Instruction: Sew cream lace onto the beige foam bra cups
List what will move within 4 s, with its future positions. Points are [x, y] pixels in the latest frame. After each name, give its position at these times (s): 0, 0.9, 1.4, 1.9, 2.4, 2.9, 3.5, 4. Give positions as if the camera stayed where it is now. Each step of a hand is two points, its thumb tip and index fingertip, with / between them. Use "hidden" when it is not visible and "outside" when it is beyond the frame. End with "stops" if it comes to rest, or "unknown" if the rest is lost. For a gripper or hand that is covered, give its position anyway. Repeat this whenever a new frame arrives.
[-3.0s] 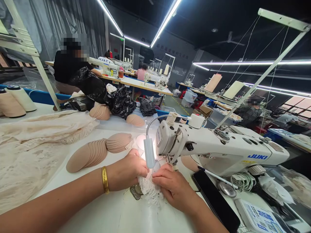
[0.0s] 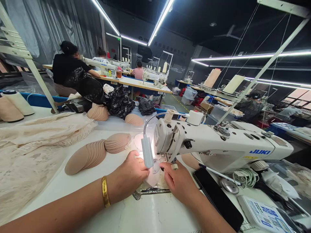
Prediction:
beige foam bra cup with cream lace: [151, 175] [152, 172] [151, 169] [142, 157] [128, 119] hidden hidden hidden
right hand: [168, 170]/[159, 166] [167, 169]/[160, 167] [164, 179]/[156, 182] [161, 176]/[153, 173] [161, 175]/[154, 175] stops

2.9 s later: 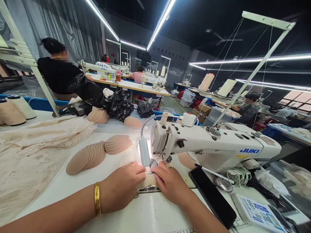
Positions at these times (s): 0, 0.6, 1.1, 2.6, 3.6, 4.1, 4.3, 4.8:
sheer cream lace piece: hidden hidden hidden [14, 145] [48, 227] outside outside [118, 214]
dark metal thread snips: hidden hidden hidden [187, 212] [187, 189] [131, 226] [145, 211] [181, 181]
left hand: [130, 185]/[138, 188] [137, 181]/[145, 183] [137, 177]/[143, 175] [31, 138]/[31, 131] unknown

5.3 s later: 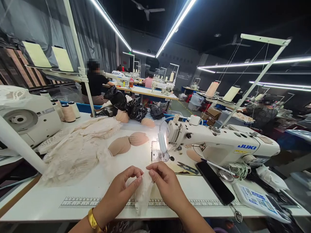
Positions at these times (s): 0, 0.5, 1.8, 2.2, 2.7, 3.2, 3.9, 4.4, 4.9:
sheer cream lace piece: [144, 190] [145, 196] [146, 180] [152, 171] [156, 162] [157, 162] [157, 161] [159, 154] [158, 154]
beige foam bra cup: hidden hidden [145, 174] [151, 167] [157, 161] [158, 160] [159, 159] [160, 154] [160, 154]
left hand: [143, 176]/[140, 182] [143, 196]/[132, 205] [138, 167]/[137, 170] [146, 168]/[147, 165] [146, 163]/[149, 168] [152, 160]/[151, 166] [158, 158]/[161, 161] [160, 155]/[161, 158] [161, 153]/[161, 157]
right hand: [151, 171]/[147, 170] [154, 170]/[156, 175] [155, 167]/[157, 160] [161, 169]/[158, 160] [162, 163]/[162, 168] [168, 164]/[161, 166] [168, 164]/[161, 164] [169, 162]/[163, 161] [169, 163]/[164, 163]

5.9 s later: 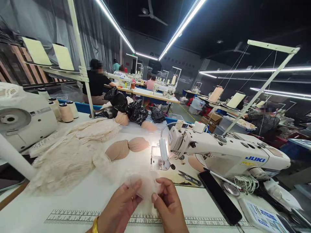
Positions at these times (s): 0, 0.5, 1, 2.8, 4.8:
sheer cream lace piece: [145, 192] [150, 202] [150, 199] [161, 205] [162, 182]
beige foam bra cup: [146, 192] [151, 205] [152, 202] [168, 197] [163, 174]
left hand: [145, 184]/[148, 185] [146, 188]/[150, 180] [149, 182]/[150, 183] [161, 184]/[162, 180] unknown
right hand: [153, 193]/[155, 182] [166, 193]/[163, 174] [163, 198]/[167, 182] [164, 183]/[160, 179] [175, 172]/[168, 176]

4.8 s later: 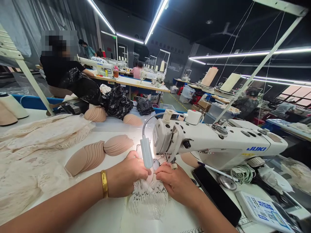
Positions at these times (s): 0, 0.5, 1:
sheer cream lace piece: [148, 193] [148, 183] [148, 181]
beige foam bra cup: [150, 181] [149, 173] [149, 172]
right hand: [165, 176]/[156, 183] [169, 169]/[160, 168] [166, 170]/[159, 170]

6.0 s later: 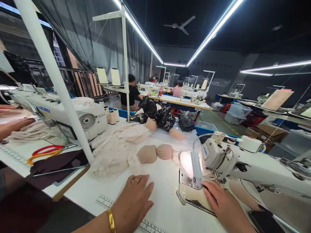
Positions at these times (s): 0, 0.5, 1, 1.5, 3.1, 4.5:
sheer cream lace piece: [136, 168] [156, 203] [165, 212] [174, 217] [167, 205] [184, 184]
beige foam bra cup: hidden hidden hidden [148, 157] [161, 167] [187, 180]
left hand: [154, 203]/[155, 185] [156, 187]/[148, 192] [172, 209]/[166, 201] [170, 197]/[166, 198] [157, 159]/[155, 158] [174, 187]/[176, 192]
right hand: [205, 188]/[200, 185] [176, 218]/[168, 216] [173, 198]/[171, 182] [186, 204]/[184, 197] [190, 183]/[184, 184] [191, 187]/[189, 193]

